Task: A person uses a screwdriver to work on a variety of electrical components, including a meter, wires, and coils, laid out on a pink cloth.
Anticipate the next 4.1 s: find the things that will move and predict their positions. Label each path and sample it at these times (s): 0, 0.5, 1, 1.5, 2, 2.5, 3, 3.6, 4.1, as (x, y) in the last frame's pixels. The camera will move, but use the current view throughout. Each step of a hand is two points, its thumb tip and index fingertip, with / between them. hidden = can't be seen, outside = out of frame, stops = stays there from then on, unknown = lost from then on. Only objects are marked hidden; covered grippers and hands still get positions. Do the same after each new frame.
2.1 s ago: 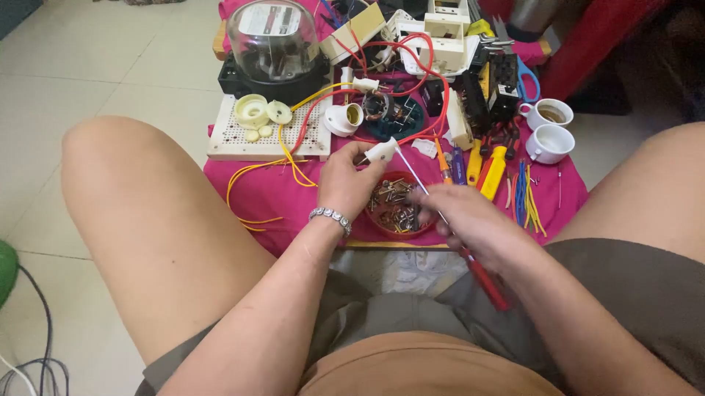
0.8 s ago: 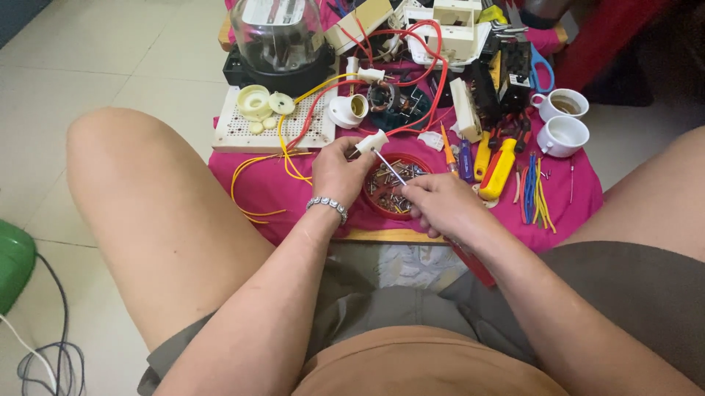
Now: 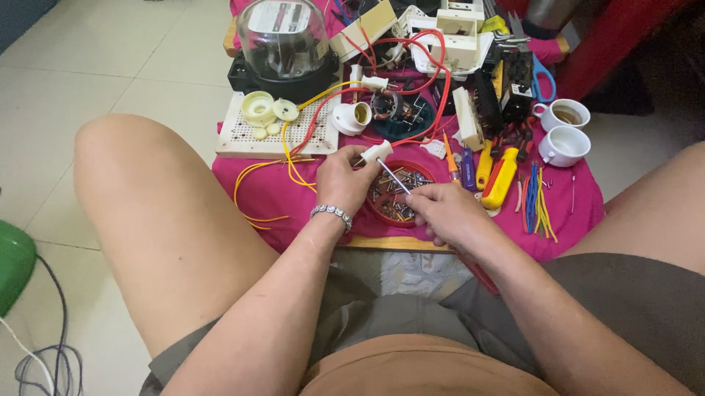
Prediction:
long red-handled screwdriver: (454, 246) (440, 249) (443, 250) (447, 253) (447, 252) (445, 252) (454, 250) stops
left hand: (377, 167)/(370, 154) (378, 165)/(373, 151) (377, 167)/(372, 150) (377, 171)/(378, 148) (379, 171)/(380, 150) (379, 175)/(380, 152) (377, 172)/(375, 150) (369, 170)/(379, 160) (379, 166)/(379, 140)
right hand: (411, 202)/(409, 202) (403, 203)/(402, 205) (405, 200)/(409, 201) (412, 191)/(405, 197) (408, 192)/(402, 194) (402, 195)/(406, 192) (410, 193)/(409, 188) (412, 197)/(412, 194) (414, 190)/(414, 185)

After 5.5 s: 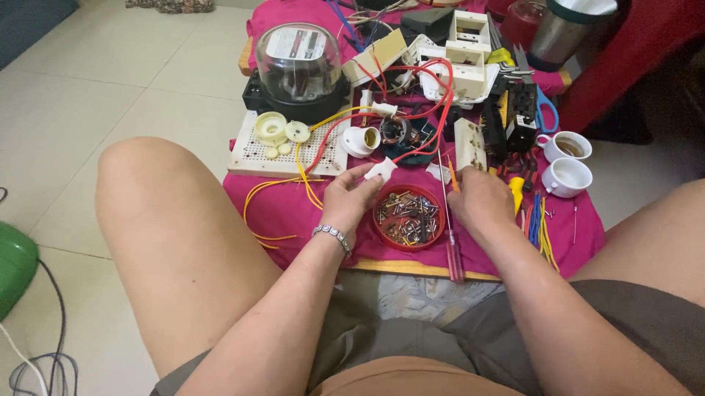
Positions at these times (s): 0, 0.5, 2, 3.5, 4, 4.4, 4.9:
small orange screwdriver: (455, 184) (435, 206) (429, 214) (455, 190) (473, 194) (481, 193) (484, 173)
white plug body half: (381, 171) (388, 175) (400, 190) (430, 205) (407, 193) (398, 185) (400, 163)
red twin wire: (448, 102) (450, 103) (455, 122) (474, 133) (464, 127) (461, 121) (433, 110)
left hand: (381, 179)/(371, 167) (388, 184)/(379, 174) (400, 207)/(395, 195) (426, 227)/(428, 196) (406, 209)/(404, 189) (396, 189)/(393, 184) (404, 171)/(396, 152)
right hand: (457, 195)/(460, 183) (432, 219)/(423, 194) (432, 226)/(423, 211) (437, 193)/(443, 204) (452, 211)/(463, 198) (470, 212)/(482, 192) (477, 183)/(477, 158)

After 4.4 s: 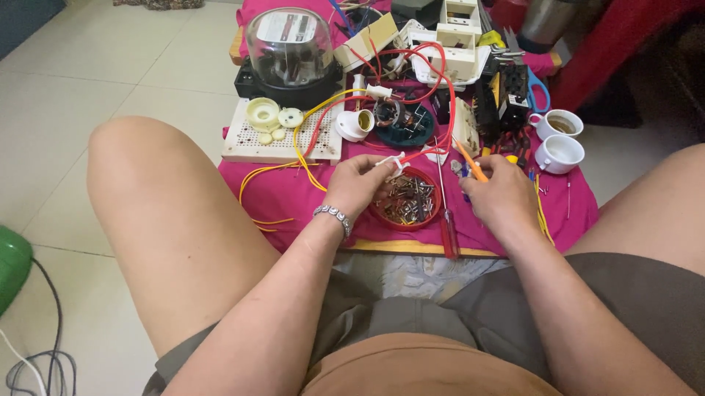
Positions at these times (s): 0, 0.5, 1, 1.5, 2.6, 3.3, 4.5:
small orange screwdriver: (475, 168) (477, 142) (424, 166) (416, 177) (411, 176) (427, 176) (448, 181)
white plug body half: (392, 164) (394, 138) (397, 147) (392, 164) (396, 172) (380, 154) (412, 174)
red twin wire: (453, 97) (425, 83) (431, 84) (422, 92) (425, 98) (420, 91) (441, 101)
left hand: (391, 167)/(388, 163) (398, 145)/(390, 128) (393, 161)/(398, 108) (399, 177)/(404, 135) (407, 191)/(389, 151) (384, 170)/(377, 139) (406, 176)/(409, 165)
right hand: (464, 187)/(476, 168) (470, 153)/(469, 130) (428, 177)/(412, 140) (425, 188)/(407, 159) (421, 191)/(396, 157) (434, 183)/(425, 175) (420, 159)/(423, 159)

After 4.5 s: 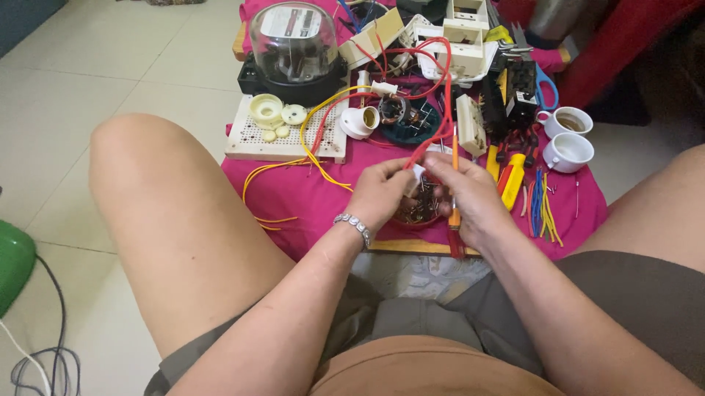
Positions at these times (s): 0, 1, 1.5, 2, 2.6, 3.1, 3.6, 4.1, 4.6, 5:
small orange screwdriver: (455, 181) (478, 178) (486, 178) (495, 177) (500, 177) (518, 171) (495, 161) (451, 175) (485, 177) hidden
white plug body half: (418, 174) (444, 168) (457, 167) (469, 168) (468, 164) (488, 155) (467, 170) stops
red twin wire: (448, 99) (447, 96) (446, 95) (446, 93) (447, 94) (442, 92) stops
left hand: (412, 176)/(415, 164) (403, 171)/(400, 165) (394, 177)/(391, 168) (391, 178)/(393, 168) (390, 185)/(390, 173) (377, 177)/(382, 168) (376, 177)/(374, 169) stops
right hand: (427, 159)/(429, 159) (458, 163)/(460, 157) (462, 167)/(468, 161) (473, 166)/(479, 162) (476, 161)/(486, 153) (497, 157)/(508, 151) (482, 174)/(494, 148) (445, 188)/(445, 170) (488, 188)/(488, 165) (456, 201)/(461, 189)

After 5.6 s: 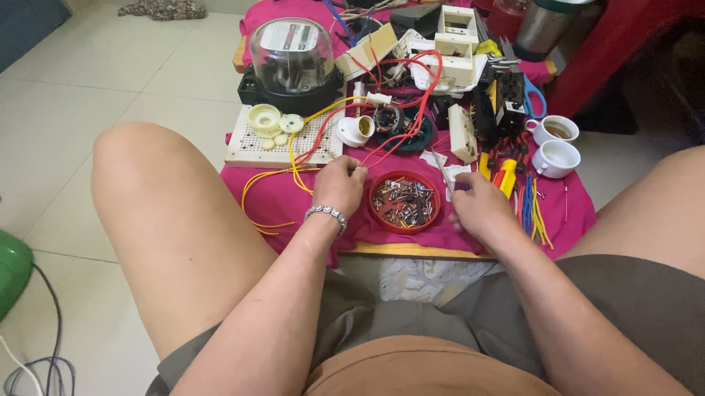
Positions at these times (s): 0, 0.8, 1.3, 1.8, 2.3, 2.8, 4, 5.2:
long red-handled screwdriver: (457, 207) (445, 205) (443, 210) (444, 210) (443, 210) (446, 209) stops
red twin wire: (425, 99) (392, 94) (396, 94) (393, 94) (393, 95) (398, 96) (413, 101) (423, 102)
left hand: (364, 173)/(359, 172) (358, 163)/(357, 165) (363, 159)/(367, 162) (361, 156)/(365, 160) (362, 155)/(366, 158) (364, 156)/(368, 160) (377, 166)/(379, 169) (384, 175)/(381, 176)
right hand: (450, 202)/(448, 187) (434, 203)/(427, 193) (431, 204)/(421, 195) (434, 207)/(422, 201) (432, 207)/(420, 200) (434, 206)/(422, 199) (432, 205)/(428, 210) (442, 201)/(430, 202)

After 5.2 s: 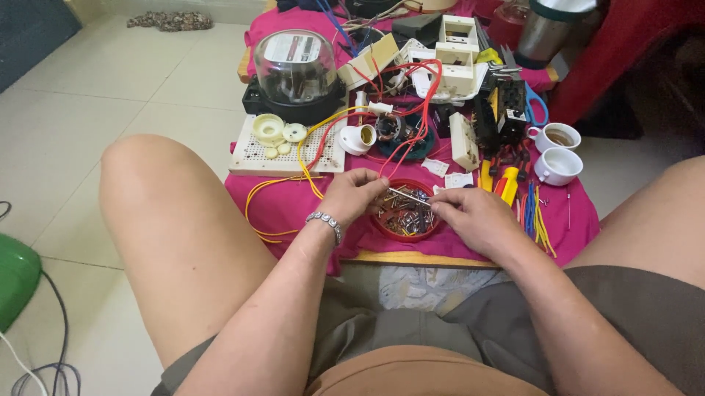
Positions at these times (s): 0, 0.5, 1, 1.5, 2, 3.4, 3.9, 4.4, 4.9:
left hand: (386, 183)/(384, 184) (389, 179)/(387, 181) (390, 188)/(389, 184) (391, 186)/(391, 183) (387, 182)/(385, 179) (383, 177)/(381, 168) (385, 169)/(382, 161) (385, 171)/(381, 168) (384, 172)/(382, 172)
right hand: (445, 209)/(433, 210) (439, 212)/(430, 209) (440, 214)/(432, 211) (442, 212)/(431, 210) (441, 211)/(433, 208) (439, 206)/(431, 205) (438, 203)/(430, 202) (429, 211)/(425, 206) (431, 212)/(426, 207)

